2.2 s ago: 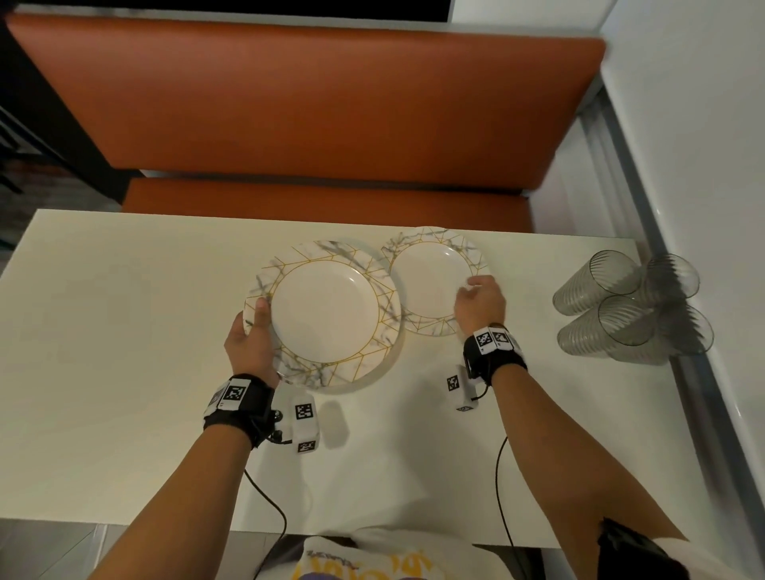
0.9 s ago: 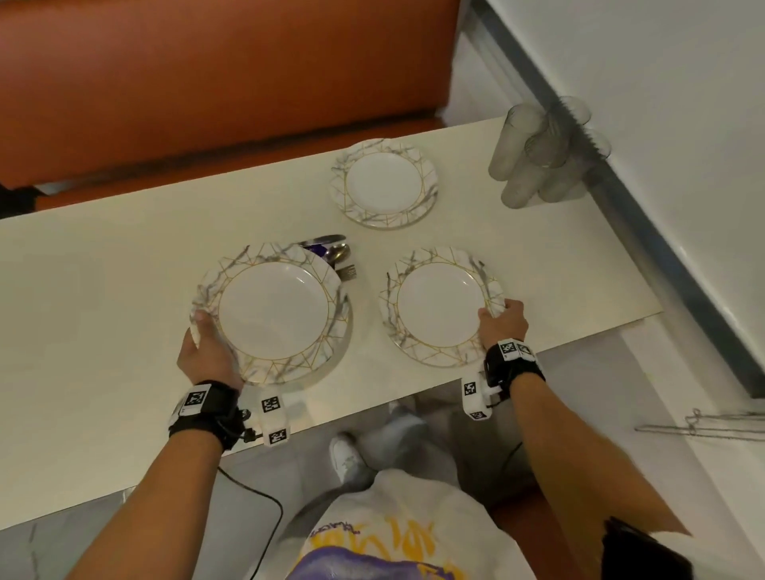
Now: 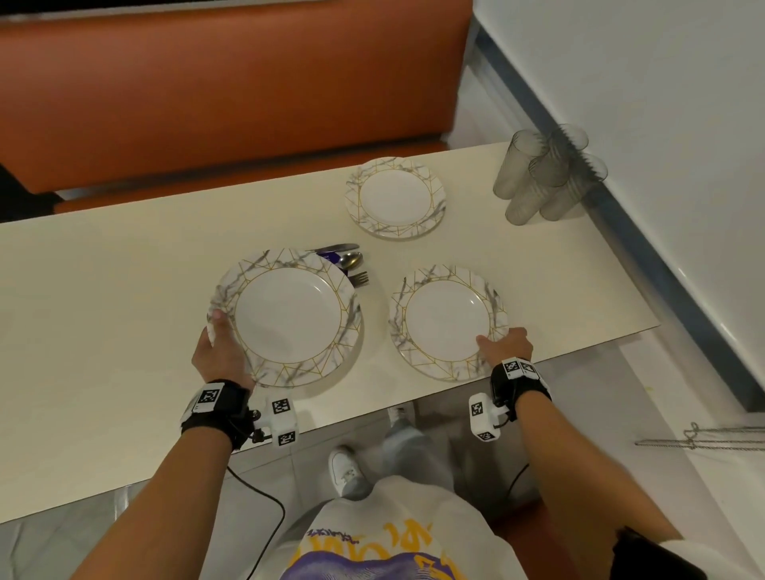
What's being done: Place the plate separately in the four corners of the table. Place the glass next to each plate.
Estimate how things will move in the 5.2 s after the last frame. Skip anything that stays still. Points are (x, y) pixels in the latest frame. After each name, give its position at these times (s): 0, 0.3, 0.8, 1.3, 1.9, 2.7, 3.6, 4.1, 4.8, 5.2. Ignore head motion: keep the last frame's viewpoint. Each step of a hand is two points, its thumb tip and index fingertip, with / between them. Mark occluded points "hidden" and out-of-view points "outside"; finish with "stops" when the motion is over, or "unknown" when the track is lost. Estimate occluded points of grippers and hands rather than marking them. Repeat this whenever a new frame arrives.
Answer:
white marble-rimmed plate: hidden hidden (309, 308) (263, 213) (231, 230) (223, 230) stops
white marble-rimmed plate: (287, 316) (290, 316) (310, 312) (187, 316) (168, 335) (203, 328) (237, 370) (236, 371) (232, 351) (232, 351)
left hand: (216, 308)/(231, 311) (222, 305)/(237, 311) (235, 288)/(247, 309) (100, 320)/(125, 329) (78, 349)/(107, 358) (115, 332)/(139, 338) (174, 374)/(171, 360) (171, 368)/(167, 356) (435, 214)/(442, 212) (551, 185)/(559, 149)
right hand: (478, 340)/(510, 338) (480, 338)/(513, 336) (358, 280)/(373, 280) (310, 190)/(314, 190) (277, 225)/(284, 227) (254, 244)/(253, 242) (291, 341)/(295, 325) (302, 341)/(303, 331) (510, 217)/(501, 213) (578, 177)/(589, 147)

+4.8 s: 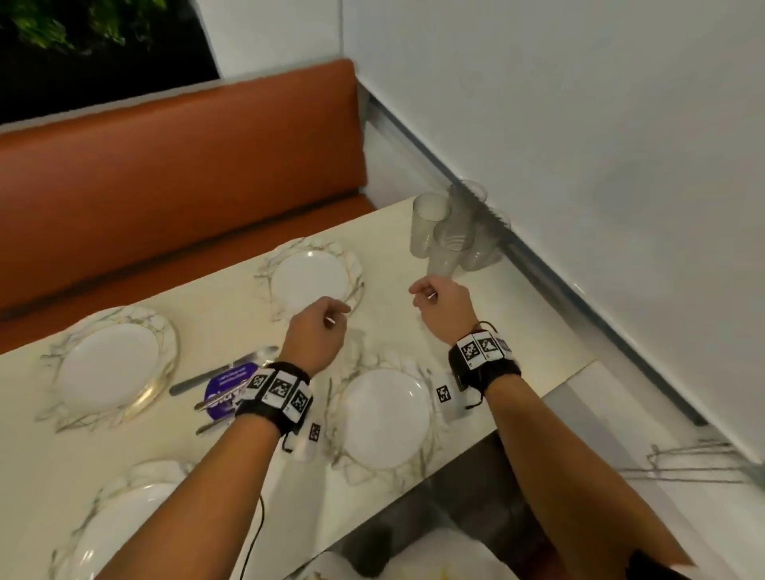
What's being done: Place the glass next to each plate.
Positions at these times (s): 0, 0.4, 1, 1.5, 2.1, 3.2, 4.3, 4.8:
ribbed clear glass: (447, 250) (448, 246) (447, 255) (327, 299) (63, 439) (26, 454) (36, 457) (46, 460)
ribbed clear glass: (484, 239) (480, 228) (479, 236) (386, 283) (147, 414) (168, 435) (158, 426) (144, 428)
left hand: (338, 317)/(346, 313) (455, 252)/(455, 213) (460, 263)/(462, 218) (341, 295)/(315, 254) (63, 447)/outside (30, 465)/outside (41, 464)/outside (64, 444)/outside
right hand: (419, 300)/(409, 297) (481, 235)/(484, 204) (477, 242)/(490, 205) (380, 291)/(387, 243) (122, 446)/(127, 379) (156, 476)/(133, 417) (144, 466)/(137, 399) (109, 473)/(129, 374)

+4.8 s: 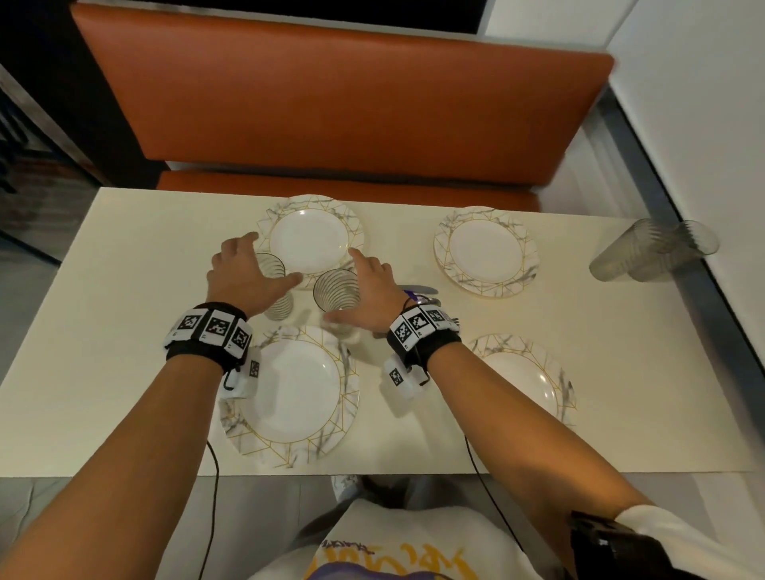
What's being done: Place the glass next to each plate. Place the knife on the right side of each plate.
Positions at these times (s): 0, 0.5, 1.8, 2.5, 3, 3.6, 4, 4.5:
ribbed clear glass: (624, 251) (624, 251) (529, 258) (496, 288) stops
ribbed clear glass: (673, 251) (673, 251) (567, 286) (542, 305) (550, 310) (562, 307) stops
silver table knife: (417, 289) (417, 289) (417, 289) (417, 289) (417, 289) (417, 289) (380, 285) (381, 284)
left hand: (299, 279)/(255, 241) (518, 227)/(516, 220) (563, 264)/(536, 224) (515, 310)/(488, 263) (513, 295)/(470, 258) (402, 328)/(401, 316) (397, 342)/(392, 314) (399, 330)/(400, 307)
right hand: (323, 317)/(354, 252) (576, 256)/(576, 245) (593, 285)/(600, 250) (562, 318)/(570, 273) (559, 282)/(565, 248) (419, 290)/(407, 275) (410, 290)/(412, 292) (410, 295)/(411, 283)

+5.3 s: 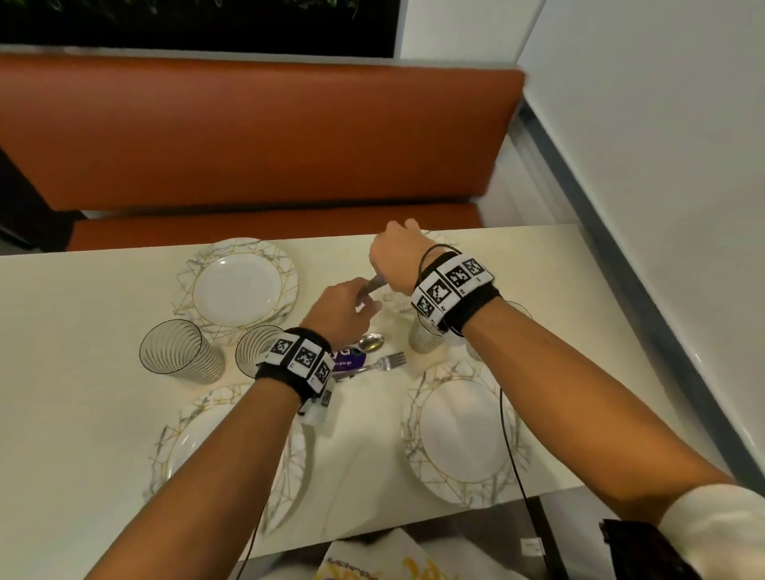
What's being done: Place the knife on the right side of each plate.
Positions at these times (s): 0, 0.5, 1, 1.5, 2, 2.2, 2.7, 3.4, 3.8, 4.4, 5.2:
silver table knife: hidden hidden (365, 334) (332, 445) (324, 460) (323, 460) (314, 465) (320, 453) stops
silver table knife: hidden hidden hidden hidden hidden hidden hidden (455, 412) (565, 400) (542, 419) (539, 425)
silver table knife: (372, 286) (354, 295) (346, 358) (283, 426) (257, 448) (256, 450) (263, 450) (430, 399) (492, 403) (482, 405) (480, 406)
left hand: (373, 299)/(371, 288) (361, 314)/(367, 321) (356, 369)/(372, 367) (276, 455)/(295, 460) (250, 473)/(267, 481) (251, 474)/(267, 480) (257, 470)/(257, 470) (432, 415)/(429, 416) (492, 413)/(500, 419) (481, 421)/(492, 417) (477, 423)/(486, 417)
right hand: (385, 272)/(383, 263) (380, 271)/(384, 258) (359, 344)/(362, 354) (333, 430)/(334, 437) (334, 438)/(333, 420) (327, 457)/(323, 423) (318, 456)/(318, 422) (456, 392)/(452, 398) (566, 385)/(560, 388) (541, 403)/(538, 397) (534, 416)/(522, 387)

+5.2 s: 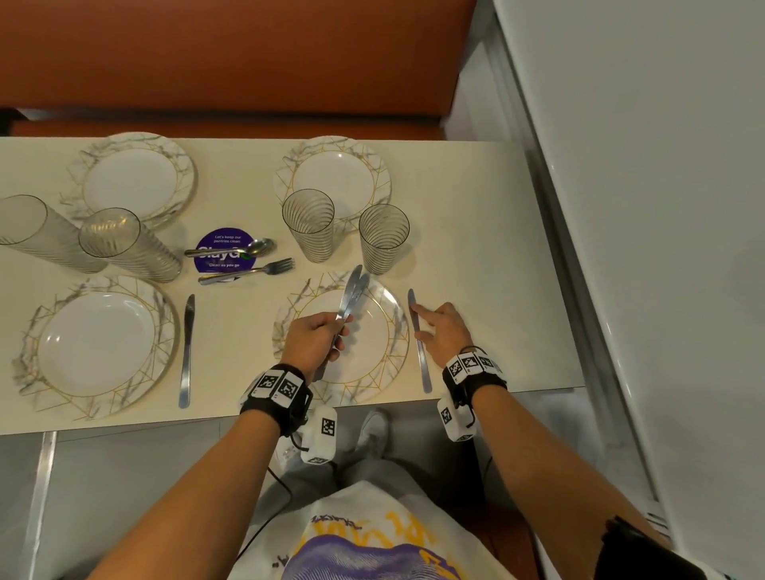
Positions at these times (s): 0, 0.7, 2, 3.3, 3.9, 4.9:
silver table knife: (420, 340) hidden hidden hidden (403, 330) (403, 330)
silver table knife: hidden hidden (226, 155) (257, 174) stops
silver table knife: (345, 311) (268, 306) (237, 156) (275, 109) (76, 95) (46, 185)
left hand: (338, 326)/(350, 321) (263, 319)/(277, 312) (218, 146)/(217, 136) (259, 171)/(253, 181) (73, 74)/(91, 84) (42, 188)/(52, 187)
right hand: (422, 332)/(416, 304) (288, 259)/(294, 261) (241, 197)/(245, 181) (280, 148)/(281, 134) (85, 142)/(91, 121) (48, 156)/(35, 144)

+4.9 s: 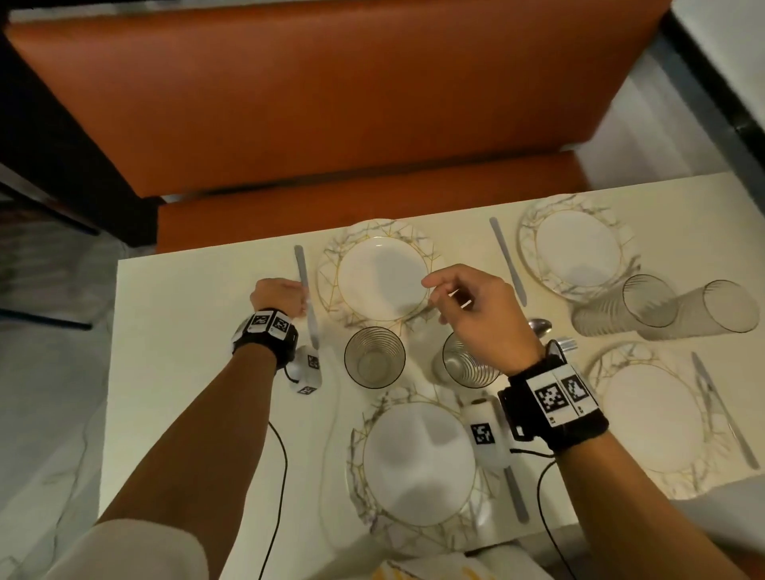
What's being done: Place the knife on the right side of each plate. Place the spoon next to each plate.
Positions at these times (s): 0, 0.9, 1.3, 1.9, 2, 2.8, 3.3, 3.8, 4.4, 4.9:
bunch of silver spoons: (537, 328) (537, 328) (537, 328) (524, 334) (522, 336) (581, 278) (580, 302) (564, 390) (502, 467) (499, 459)
silver spoon: hidden hidden hidden hidden hidden hidden hidden (577, 387) (532, 454) (525, 446)
left hand: (300, 296)/(302, 292) (303, 261)/(307, 265) (440, 233)/(441, 234) (539, 337)/(529, 324) (534, 346)/(522, 332) (578, 289)/(596, 302) (590, 306)/(609, 311) (578, 396)/(580, 401) (510, 471)/(518, 473) (507, 462)/(513, 464)
right hand: (438, 295)/(426, 284) (484, 287)/(468, 277) (565, 305)/(551, 295) (555, 337)/(545, 315) (554, 343)/(543, 319) (596, 248)/(586, 241) (586, 281)/(582, 270) (583, 365)/(580, 372) (526, 440)/(536, 459) (517, 435)/(528, 438)

